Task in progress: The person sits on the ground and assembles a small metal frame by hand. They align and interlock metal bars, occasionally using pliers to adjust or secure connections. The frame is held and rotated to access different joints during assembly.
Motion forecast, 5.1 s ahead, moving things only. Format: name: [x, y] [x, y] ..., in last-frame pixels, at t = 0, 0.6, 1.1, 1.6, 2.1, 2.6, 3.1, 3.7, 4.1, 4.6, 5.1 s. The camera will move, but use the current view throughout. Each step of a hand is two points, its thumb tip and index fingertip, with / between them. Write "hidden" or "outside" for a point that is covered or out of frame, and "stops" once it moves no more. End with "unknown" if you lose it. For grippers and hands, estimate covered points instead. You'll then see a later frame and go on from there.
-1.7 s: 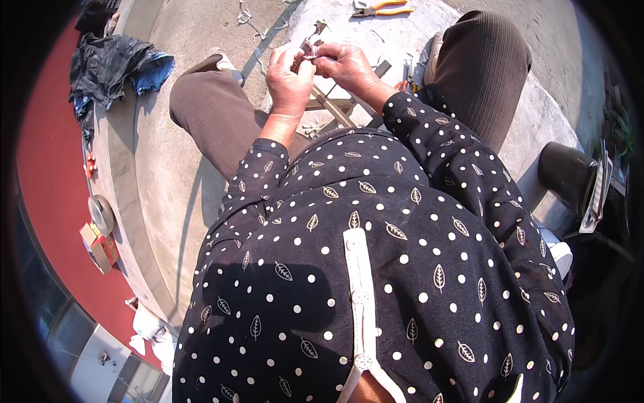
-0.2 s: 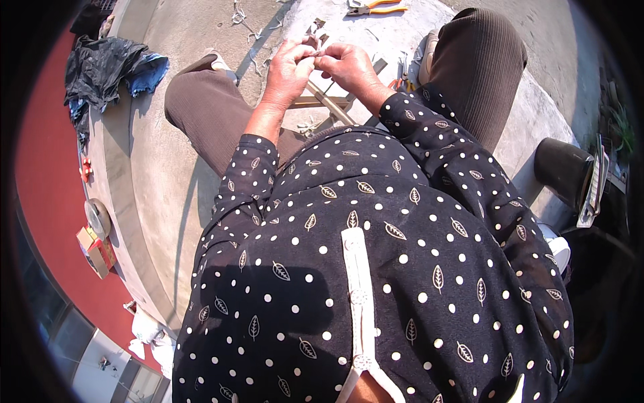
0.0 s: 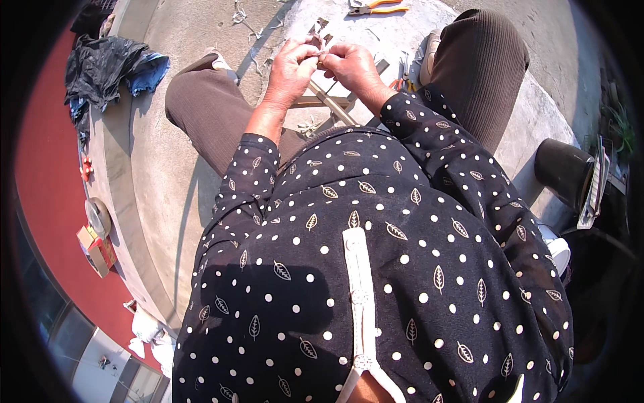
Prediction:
left hand: [316, 60]/[319, 52] [319, 61]/[320, 53] [317, 57]/[310, 43] [315, 59]/[312, 47] [313, 59]/[309, 40] [315, 61]/[309, 41] [322, 64]/[316, 48] [317, 64]/[319, 47] [327, 70]/[336, 55] [326, 64]/[329, 55] [330, 65]/[329, 56]
right hand: [320, 58]/[321, 62] [326, 55]/[325, 61] [321, 59]/[323, 66] [336, 57]/[335, 60] [324, 51]/[325, 59] [330, 60]/[331, 63] [338, 70]/[342, 71] [337, 77]/[338, 79] [335, 71]/[338, 73] [340, 62]/[341, 69] [337, 53]/[336, 58]

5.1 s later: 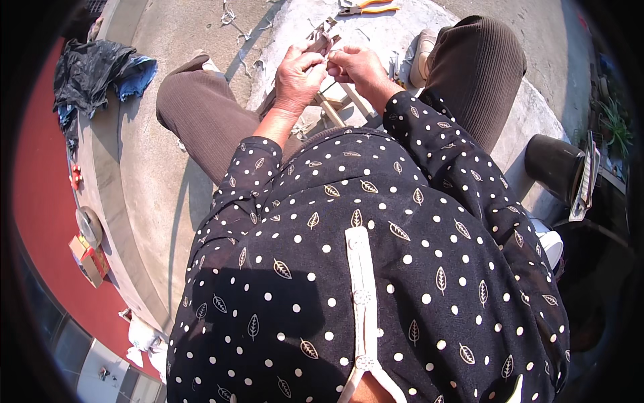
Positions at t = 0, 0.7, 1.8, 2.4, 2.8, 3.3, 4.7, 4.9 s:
left hand: [323, 66]/[322, 57] [319, 64]/[320, 56] [316, 64]/[321, 56] [321, 59]/[324, 51] [320, 59]/[321, 53] [317, 58]/[317, 52] [311, 55]/[307, 45] [309, 59]/[304, 49]

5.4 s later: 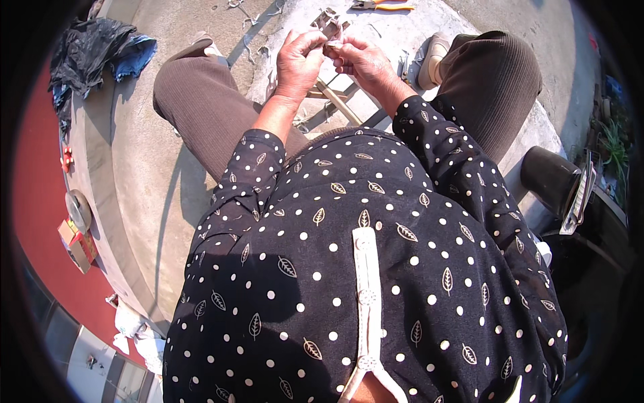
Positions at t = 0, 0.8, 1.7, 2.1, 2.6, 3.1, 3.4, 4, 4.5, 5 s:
right hand: [337, 46]/[331, 47] [336, 47]/[333, 46] [330, 47]/[326, 49] [330, 47]/[328, 48] [329, 53]/[332, 44] [330, 50]/[334, 47] [332, 52]/[336, 50] [335, 49]/[334, 52] [329, 56]/[326, 63] [326, 59]/[323, 65]

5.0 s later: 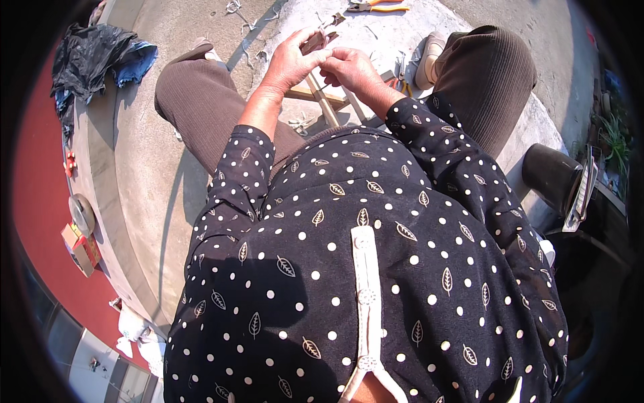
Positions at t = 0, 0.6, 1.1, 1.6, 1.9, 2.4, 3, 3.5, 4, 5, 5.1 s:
small folding stool with white straps: [316, 85] [309, 86] [307, 87] [306, 88] [306, 87] [306, 87] [305, 87] [304, 86] [309, 86] [308, 83] [303, 74]
left hand: [327, 54]/[320, 35] [320, 43]/[315, 44] [317, 45]/[316, 43] [315, 46]/[313, 47] [315, 46]/[314, 45] [317, 47]/[315, 44] [318, 55]/[314, 49] [310, 63]/[311, 40] [318, 63]/[314, 39] [325, 61]/[318, 50] [323, 58]/[318, 47]
right hand: [321, 61]/[319, 67] [318, 64]/[316, 72] [315, 60]/[316, 67] [310, 64]/[310, 69] [311, 66]/[312, 74] [316, 70]/[314, 69] [317, 68]/[318, 72] [316, 69]/[317, 78] [317, 73]/[321, 81] [344, 82]/[351, 77] [355, 56]/[362, 54]

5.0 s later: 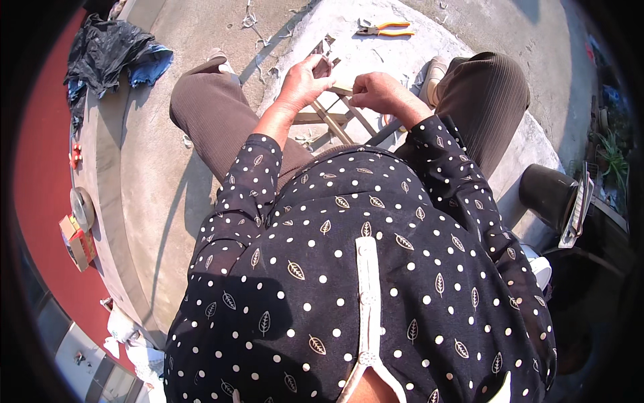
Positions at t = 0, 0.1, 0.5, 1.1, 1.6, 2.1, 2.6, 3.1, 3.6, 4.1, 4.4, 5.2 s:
small folding stool with white straps: [318, 101] [314, 92] [293, 65] [291, 73] [315, 78] [325, 79] [325, 88] [323, 80] [319, 62] [322, 70] [326, 64] [329, 71]
left hand: [335, 81]/[329, 71] [334, 78]/[329, 68] [322, 98]/[331, 87] [248, 78]/[239, 87] [289, 106]/[290, 112] [284, 47]/[265, 42] [300, 58]/[282, 54] [268, 63]/[266, 66] [292, 101]/[292, 112] [282, 83]/[286, 82] [301, 83]/[301, 82] [269, 91]/[274, 91]
right hand: [351, 102]/[359, 97] [363, 78]/[370, 76] [414, 39]/[420, 36] [361, 77]/[373, 69] [365, 78]/[370, 77] [386, 67]/[382, 82] [390, 80]/[386, 86] [365, 108]/[363, 110] [369, 45]/[369, 38] [392, 75]/[384, 81] [391, 57]/[388, 59] [380, 81]/[375, 88]

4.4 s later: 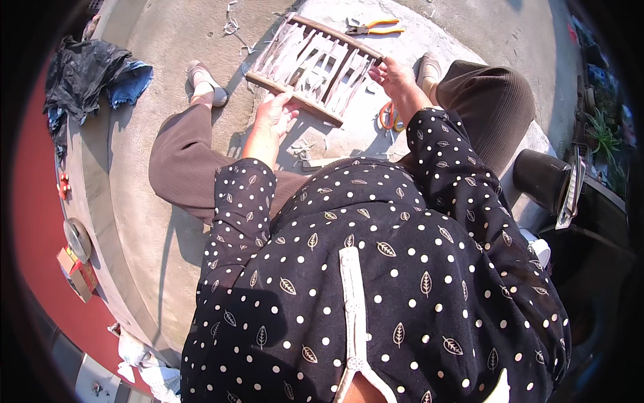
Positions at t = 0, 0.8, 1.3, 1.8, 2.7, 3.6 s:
small folding stool with white straps: [315, 70] [318, 77] [329, 79] [330, 89] [330, 95] [327, 83]
left hand: [291, 92]/[290, 90] [258, 102]/[263, 102] [282, 108]/[292, 114] [283, 123]/[294, 126] [287, 132]/[293, 129] [304, 58]/[297, 66]
right hand: [381, 58]/[378, 59] [371, 82]/[366, 90] [393, 74]/[390, 83] [401, 84]/[398, 88] [397, 91]/[392, 96] [382, 85]/[379, 93]

